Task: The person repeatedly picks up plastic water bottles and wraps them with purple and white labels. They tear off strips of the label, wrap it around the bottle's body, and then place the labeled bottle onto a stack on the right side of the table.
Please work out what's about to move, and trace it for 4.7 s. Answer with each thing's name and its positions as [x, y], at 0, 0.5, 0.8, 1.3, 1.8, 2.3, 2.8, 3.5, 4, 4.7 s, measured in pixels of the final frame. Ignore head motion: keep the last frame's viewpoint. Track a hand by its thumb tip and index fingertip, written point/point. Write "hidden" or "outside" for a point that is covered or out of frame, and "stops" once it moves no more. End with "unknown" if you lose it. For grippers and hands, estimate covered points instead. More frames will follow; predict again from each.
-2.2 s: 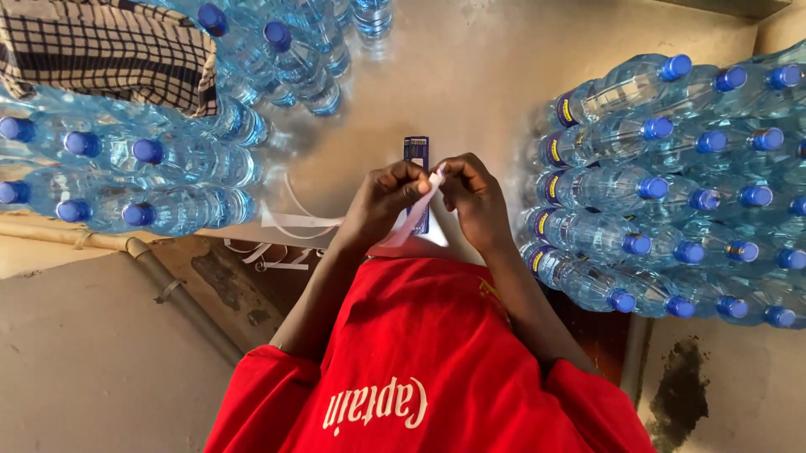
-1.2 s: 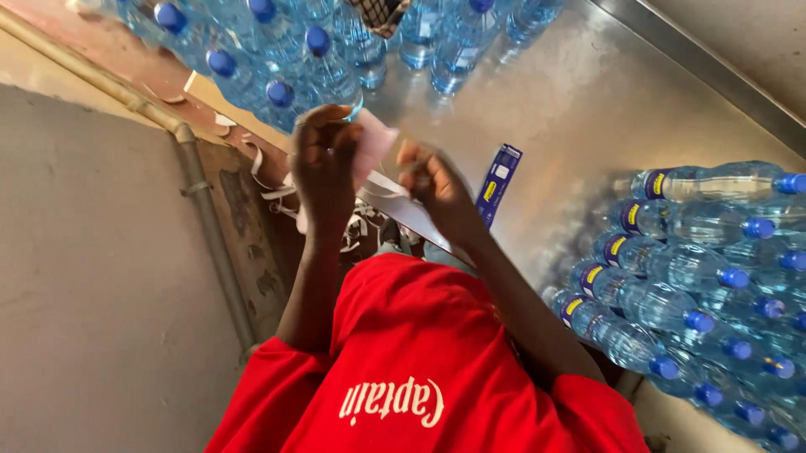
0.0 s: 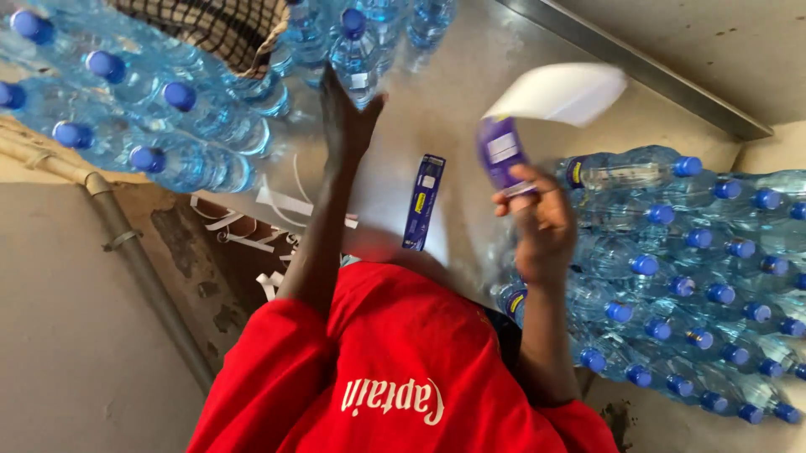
clear water bottle with blue cap: [358, 60] [376, 148] [382, 145] [380, 143] [381, 146] [375, 156] [356, 165] [360, 162] [427, 131] [535, 121]
purple and white bottle label: [523, 103] [418, 131] [365, 167] [356, 209] [360, 208] [357, 208] [345, 211] [347, 206] [382, 195] [483, 140]
left hand: [381, 98]/[328, 67] [390, 160]/[356, 150] [385, 200]/[356, 163] [347, 185]/[344, 183] [352, 180]/[348, 181] [348, 175]/[348, 178] [344, 207]/[332, 199] [331, 180]/[324, 183] [409, 212]/[379, 146] [449, 163]/[442, 99]
right hand: [522, 194]/[521, 172] [468, 173]/[480, 150] [415, 182]/[416, 162] [405, 195]/[403, 200] [406, 191]/[402, 197] [392, 188]/[389, 192] [376, 176]/[370, 185] [350, 143]/[360, 146] [394, 147]/[425, 125] [583, 100]/[603, 98]

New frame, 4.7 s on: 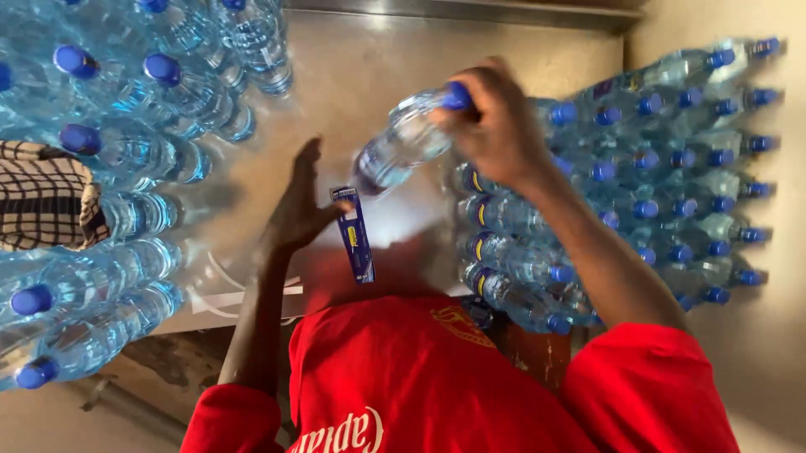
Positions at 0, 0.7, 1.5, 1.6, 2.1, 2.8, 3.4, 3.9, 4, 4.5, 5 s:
clear water bottle with blue cap: [407, 138] [633, 51] stops
purple and white bottle label: [371, 171] [639, 46] stops
purple and white bottle label: hidden [359, 214] [359, 235] [363, 235] [353, 261] [261, 331] [205, 365] [215, 318] [236, 286] [224, 398] [165, 401]
left hand: [349, 208]/[316, 144] [264, 197]/[245, 194] [348, 222]/[348, 215] [349, 220]/[347, 215] [331, 212]/[339, 200] [261, 263]/[267, 263] [206, 301]/[198, 293] [175, 306]/[183, 310] [172, 316]/[172, 322] [257, 333]/[249, 326] [101, 424]/[111, 419]

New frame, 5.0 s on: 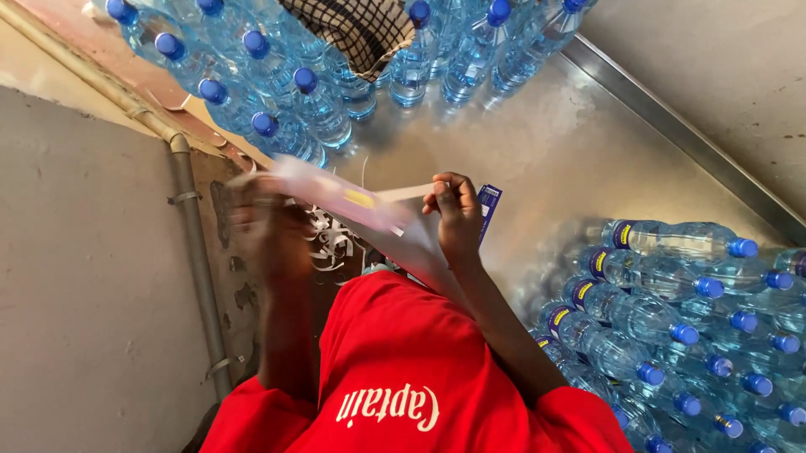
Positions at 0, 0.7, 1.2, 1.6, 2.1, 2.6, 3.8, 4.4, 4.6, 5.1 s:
clear water bottle with blue cap: [411, 60] [411, 60] [413, 70] [433, 171] [439, 160] [437, 164] [406, 181] [484, 164] [509, 180] [564, 226]
purple and white bottle label: [346, 198] [461, 145] [465, 180] [430, 185] [409, 216] [409, 213] [392, 218] [437, 222] [461, 233] [502, 250]
left hand: [284, 182]/[289, 186] [465, 189]/[436, 138] [435, 95]/[393, 81] [433, 204]/[411, 167] [407, 193]/[400, 192] [407, 192]/[400, 190] [383, 202]/[385, 209] [443, 221]/[428, 183] [479, 262]/[479, 195] [495, 257]/[507, 207]
right hand: [437, 186]/[431, 186] [497, 184]/[504, 181] [529, 188]/[532, 185] [471, 191]/[476, 192] [453, 210]/[449, 218] [452, 209]/[448, 215] [422, 179]/[427, 190] [456, 182]/[472, 166] [468, 207]/[503, 173] [645, 187]/[648, 188]

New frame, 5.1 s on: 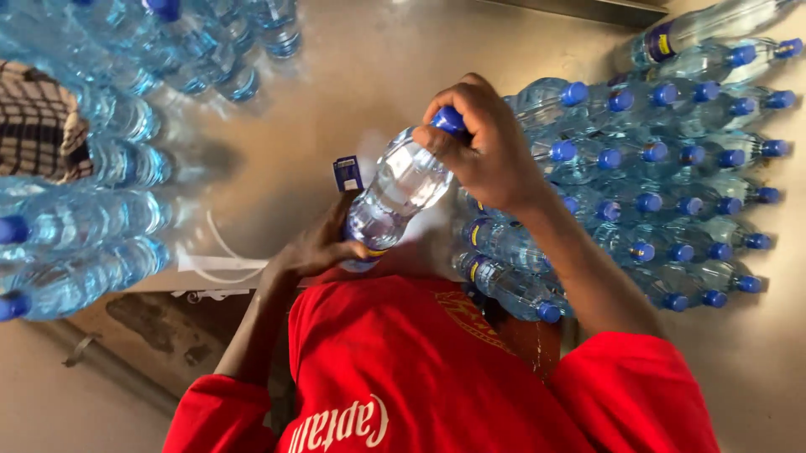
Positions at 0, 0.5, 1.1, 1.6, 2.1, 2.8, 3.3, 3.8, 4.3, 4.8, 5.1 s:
clear water bottle with blue cap: [398, 191] outside [643, 45] stops
purple and white bottle label: [368, 239] [578, 16] [633, 48] stops
purple and white bottle label: hidden [353, 207] [353, 207] [348, 204] [329, 215] [285, 227] [361, 207] [280, 270] [121, 293] [234, 158] [325, 135]
left hand: [366, 250]/[357, 183] [264, 198]/[255, 180] [314, 181]/[296, 174] [330, 186]/[329, 183] [306, 207]/[303, 192] [274, 240]/[268, 225] [210, 273]/[195, 284] [284, 263]/[275, 245] outside [300, 228]/[262, 203] [268, 87]/[191, 67]
right hand: [422, 130]/[435, 120] outside [642, 47]/[652, 21] [387, 206]/[397, 173] [341, 207]/[339, 205] [291, 225]/[297, 232] [400, 156]/[400, 159] [295, 249]/[293, 236] [293, 219]/[293, 224] [284, 213]/[298, 194] [405, 152]/[408, 145]

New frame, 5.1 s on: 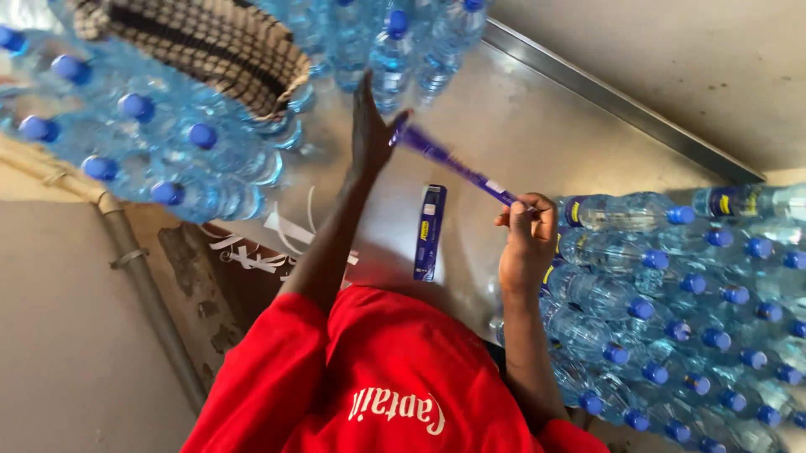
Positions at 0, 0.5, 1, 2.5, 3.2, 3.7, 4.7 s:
clear water bottle with blue cap: [392, 65] [381, 126] [381, 188] [363, 199] [361, 194] [418, 167] [674, 171]
purple and white bottle label: [456, 166] [458, 223] [364, 216] [360, 241] [351, 231] [385, 231] [590, 155]
left hand: [411, 111]/[363, 74] [401, 146]/[362, 125] [382, 236]/[357, 211] [339, 237]/[346, 244] [335, 220]/[331, 225] [408, 249]/[371, 191] [302, 135]/[351, 143]
right hand: [518, 206]/[522, 201] [471, 202]/[476, 199] [410, 215]/[412, 215] [384, 205]/[376, 208] [346, 184]/[354, 182] [389, 185]/[411, 166] [753, 168]/[762, 171]

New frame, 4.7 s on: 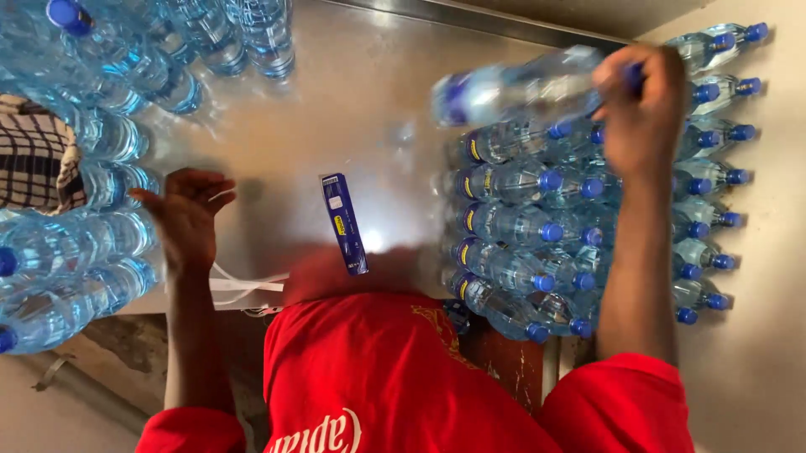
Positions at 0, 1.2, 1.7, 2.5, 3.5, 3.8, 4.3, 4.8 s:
clear water bottle with blue cap: [535, 92] [606, 69] stops
purple and white bottle label: [456, 99] [581, 79] stops
purple and white bottle label: [344, 224] [352, 227] [377, 210] [337, 220] [322, 242] [326, 257] [331, 256] [322, 251]
left hand: [134, 198]/[208, 176] [337, 217]/[334, 218] [320, 195]/[320, 189] [308, 232]/[298, 218] [292, 240]/[297, 232] [309, 241]/[302, 234] [299, 238]/[299, 232] [294, 237]/[301, 237]
right hand: [601, 67]/[613, 64] [336, 219]/[355, 213] [369, 201]/[368, 193] [314, 231]/[321, 231] [317, 239]/[315, 236] [309, 242]/[314, 244] [309, 252]/[312, 257] [316, 249]/[318, 253]

